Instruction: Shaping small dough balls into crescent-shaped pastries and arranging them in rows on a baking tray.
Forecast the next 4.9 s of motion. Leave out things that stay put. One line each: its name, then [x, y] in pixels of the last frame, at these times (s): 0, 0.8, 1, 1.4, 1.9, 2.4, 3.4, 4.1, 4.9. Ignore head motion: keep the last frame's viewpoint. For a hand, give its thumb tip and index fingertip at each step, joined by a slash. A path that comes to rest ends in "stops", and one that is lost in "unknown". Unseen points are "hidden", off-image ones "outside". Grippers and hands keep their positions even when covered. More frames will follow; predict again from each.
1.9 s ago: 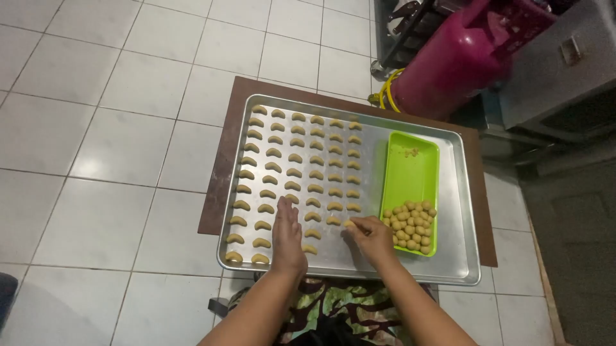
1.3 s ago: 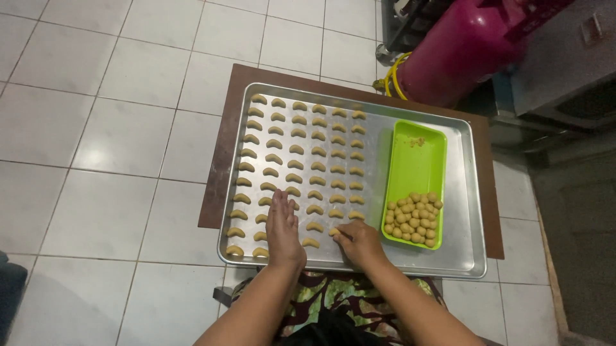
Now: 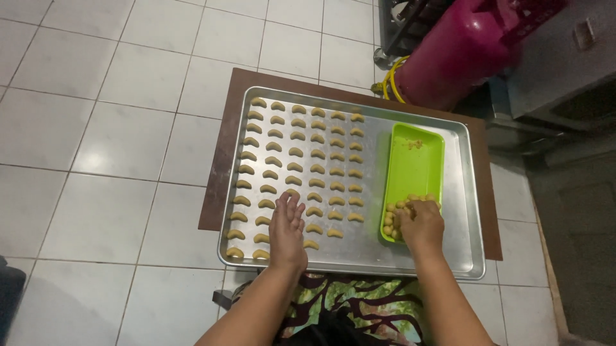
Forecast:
left hand: [276, 201]/[286, 194] [281, 209]/[329, 200] [295, 211]/[352, 206] [304, 211]/[335, 186] [295, 211]/[337, 203] [297, 210]/[351, 205] [286, 213]/[333, 196] [289, 214]/[335, 193] [279, 209]/[324, 200]
right hand: [401, 212]/[410, 206] [302, 287]/[300, 220] [305, 263]/[317, 201] [314, 264]/[331, 197] [305, 288]/[322, 215] [326, 240]/[348, 185] [304, 285]/[320, 211] [309, 275]/[321, 209] [325, 255]/[333, 229]

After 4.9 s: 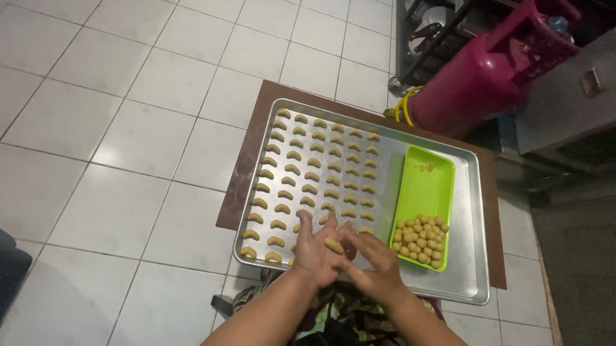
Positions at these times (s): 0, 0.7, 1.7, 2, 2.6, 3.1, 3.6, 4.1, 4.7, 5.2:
crescent dough piece: [334, 245] hidden [362, 245] stops
left hand: [295, 212]/[337, 210] [346, 235]/[338, 218] [309, 214]/[319, 213] [308, 213]/[317, 212] [311, 214]/[323, 214] [320, 208]/[350, 215] [305, 212]/[364, 215] [309, 280]/[322, 213] [307, 213]/[359, 208] [314, 217]/[370, 223]
right hand: [336, 261]/[347, 235] [345, 264]/[343, 271] [353, 252]/[355, 246] [359, 246]/[362, 242] [396, 228]/[397, 227] [325, 259]/[327, 244] [327, 227]/[350, 188] [331, 245]/[352, 192] [329, 245]/[354, 198] [323, 254]/[351, 198]

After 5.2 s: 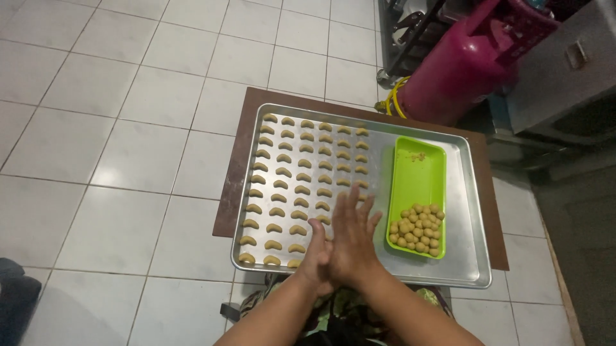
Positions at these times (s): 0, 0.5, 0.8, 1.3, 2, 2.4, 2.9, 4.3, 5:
crescent dough piece: hidden hidden hidden hidden hidden [326, 247] hidden [343, 255] [343, 257]
left hand: [309, 217]/[366, 218] [306, 286]/[314, 221] [305, 219]/[357, 209] [296, 219]/[338, 201] [297, 218]/[346, 211] [286, 216]/[327, 204] [346, 228]/[343, 208] [295, 206]/[305, 203] [298, 206]/[319, 203]
right hand: [320, 253]/[343, 195] [325, 256]/[342, 202] [318, 255]/[340, 197] [326, 221]/[352, 185] [318, 250]/[334, 195] [327, 261]/[331, 238] [338, 253]/[341, 258] [341, 264]/[341, 252] [404, 227]/[407, 218]

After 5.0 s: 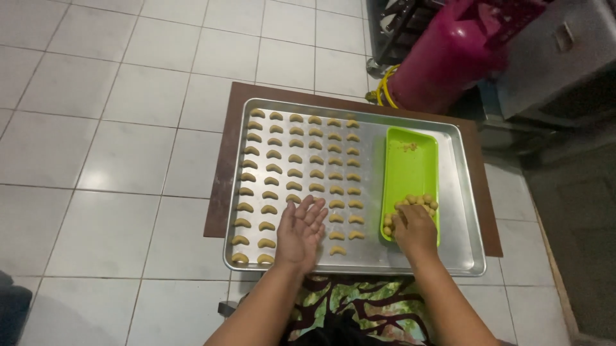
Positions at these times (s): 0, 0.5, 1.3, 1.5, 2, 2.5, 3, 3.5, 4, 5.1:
left hand: [289, 201]/[310, 196] [287, 199]/[340, 204] [295, 278]/[297, 210] [286, 209]/[350, 203] [294, 208]/[348, 201] [287, 211]/[330, 199] [283, 212]/[339, 193] [290, 213]/[336, 192] [287, 213]/[335, 192] [302, 205]/[317, 195]
right hand: [397, 216]/[400, 207] [319, 234]/[312, 201] [306, 249]/[322, 193] [315, 235]/[332, 182] [302, 259]/[319, 195] [300, 281]/[313, 216] [321, 253]/[334, 192] [316, 244]/[337, 188] [316, 259]/[326, 196] [324, 250]/[321, 237]

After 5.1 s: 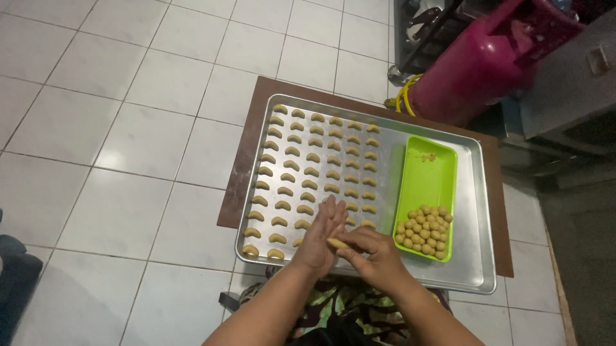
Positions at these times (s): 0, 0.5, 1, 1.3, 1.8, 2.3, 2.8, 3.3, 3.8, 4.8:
crescent dough piece: [337, 243] [352, 227] [403, 140] [391, 133] [386, 131] stops
left hand: [319, 204]/[333, 196] [314, 210]/[324, 195] [362, 173]/[363, 168] [379, 151]/[374, 152] [371, 158]/[367, 160] [374, 167]/[369, 167] [387, 201]/[377, 203] [382, 212]/[376, 213] [379, 203]/[382, 205] [350, 178]/[359, 179]
right hand: [337, 251]/[335, 237] [347, 231]/[345, 224] [396, 146]/[397, 145] [386, 139]/[385, 138] [382, 143]/[381, 141] [417, 162]/[417, 156] [424, 212]/[412, 205] [422, 218]/[412, 219] [407, 217]/[406, 213] [385, 137]/[383, 140]

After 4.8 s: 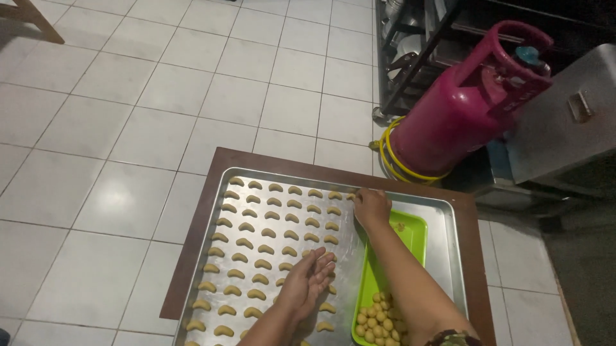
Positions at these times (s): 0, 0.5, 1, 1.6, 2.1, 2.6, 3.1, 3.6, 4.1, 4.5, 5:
crescent dough piece: [351, 197] [350, 198] [339, 297] hidden hidden [341, 342] hidden hidden hidden [339, 295] [344, 294]
left hand: [311, 254]/[325, 250] [310, 254]/[322, 249] [314, 246]/[359, 249] [313, 269]/[350, 268] [314, 269]/[367, 267] [309, 267]/[368, 260] [310, 273]/[378, 251] [310, 275]/[377, 250] [311, 261]/[362, 247] [299, 258]/[340, 250] [341, 259]/[351, 241]
right hand: [357, 197]/[356, 199] [351, 199]/[353, 194] [359, 268]/[356, 266] outside/[336, 286] [324, 316]/[363, 256] [325, 334]/[359, 266] [330, 294]/[379, 250] [344, 317]/[367, 247] [337, 290]/[369, 241] [339, 314]/[349, 286] [345, 297]/[342, 283]

